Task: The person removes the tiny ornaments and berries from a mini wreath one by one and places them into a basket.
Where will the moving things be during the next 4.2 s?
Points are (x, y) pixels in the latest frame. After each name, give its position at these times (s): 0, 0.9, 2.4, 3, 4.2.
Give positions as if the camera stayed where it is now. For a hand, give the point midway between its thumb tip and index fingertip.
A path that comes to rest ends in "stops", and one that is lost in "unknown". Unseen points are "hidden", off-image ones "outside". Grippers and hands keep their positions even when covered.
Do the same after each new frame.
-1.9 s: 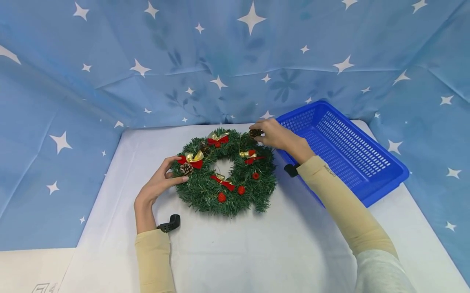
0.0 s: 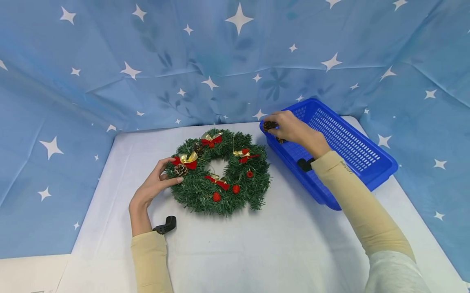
small brown pine cone: (269, 125) (282, 129) (290, 140) (290, 141) (286, 143)
right hand: (269, 126) (282, 130) (292, 142) stops

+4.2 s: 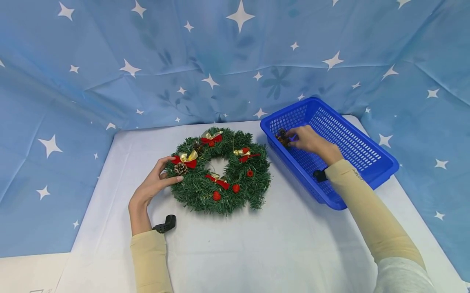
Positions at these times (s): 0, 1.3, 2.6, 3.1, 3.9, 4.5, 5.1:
right hand: (291, 140) (283, 136) (267, 133) (256, 134) (236, 142) (215, 149) (202, 155)

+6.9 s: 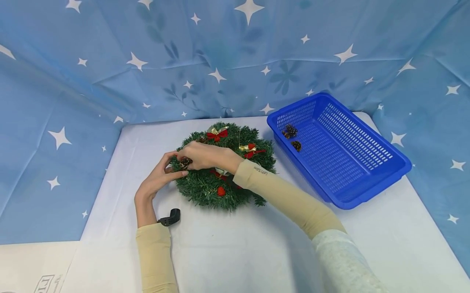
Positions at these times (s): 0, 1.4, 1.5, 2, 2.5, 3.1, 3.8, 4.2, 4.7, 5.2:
white-tipped pine cone: (184, 163) (193, 157) (194, 157) (200, 154) (210, 150) (226, 143) (245, 137) (253, 134) (264, 131) (278, 127)
right hand: (185, 166) (191, 162) (192, 162) (198, 159) (208, 153) (222, 147) (244, 138) (253, 133) (267, 128) (281, 124)

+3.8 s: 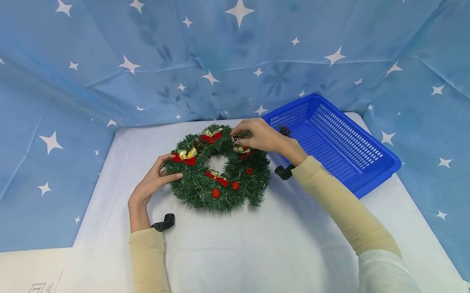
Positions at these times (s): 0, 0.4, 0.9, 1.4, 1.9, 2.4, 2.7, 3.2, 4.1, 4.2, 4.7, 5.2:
white-tipped pine cone: (239, 138) (247, 134) (257, 131) (270, 127) (280, 129) (284, 133) (285, 134) stops
right hand: (237, 139) (247, 134) (260, 129) (274, 125) (284, 126) (288, 131) (290, 133) (290, 135) (294, 132) (294, 132) (292, 129) (286, 126)

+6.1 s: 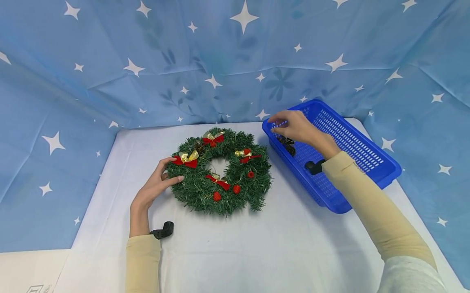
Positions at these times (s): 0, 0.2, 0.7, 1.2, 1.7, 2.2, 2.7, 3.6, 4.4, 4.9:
right hand: (274, 126) (272, 126) (261, 128) (251, 130) (243, 131) (235, 133) (228, 135) (216, 140) (205, 145) (200, 145)

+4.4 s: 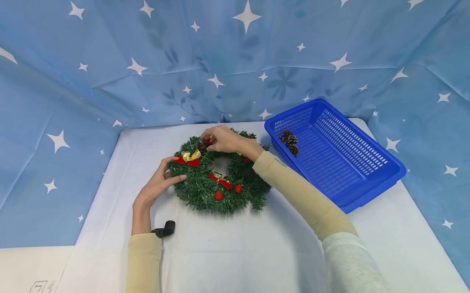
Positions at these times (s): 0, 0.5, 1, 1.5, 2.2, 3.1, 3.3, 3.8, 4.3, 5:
small brown pine cone: (203, 146) (203, 146) (200, 143) (202, 143) (203, 140) (201, 144) (201, 144) (204, 139) (209, 134) (224, 130)
right hand: (207, 144) (202, 144) (199, 147) (200, 145) (202, 142) (201, 148) (200, 147) (203, 144) (206, 139) (220, 135)

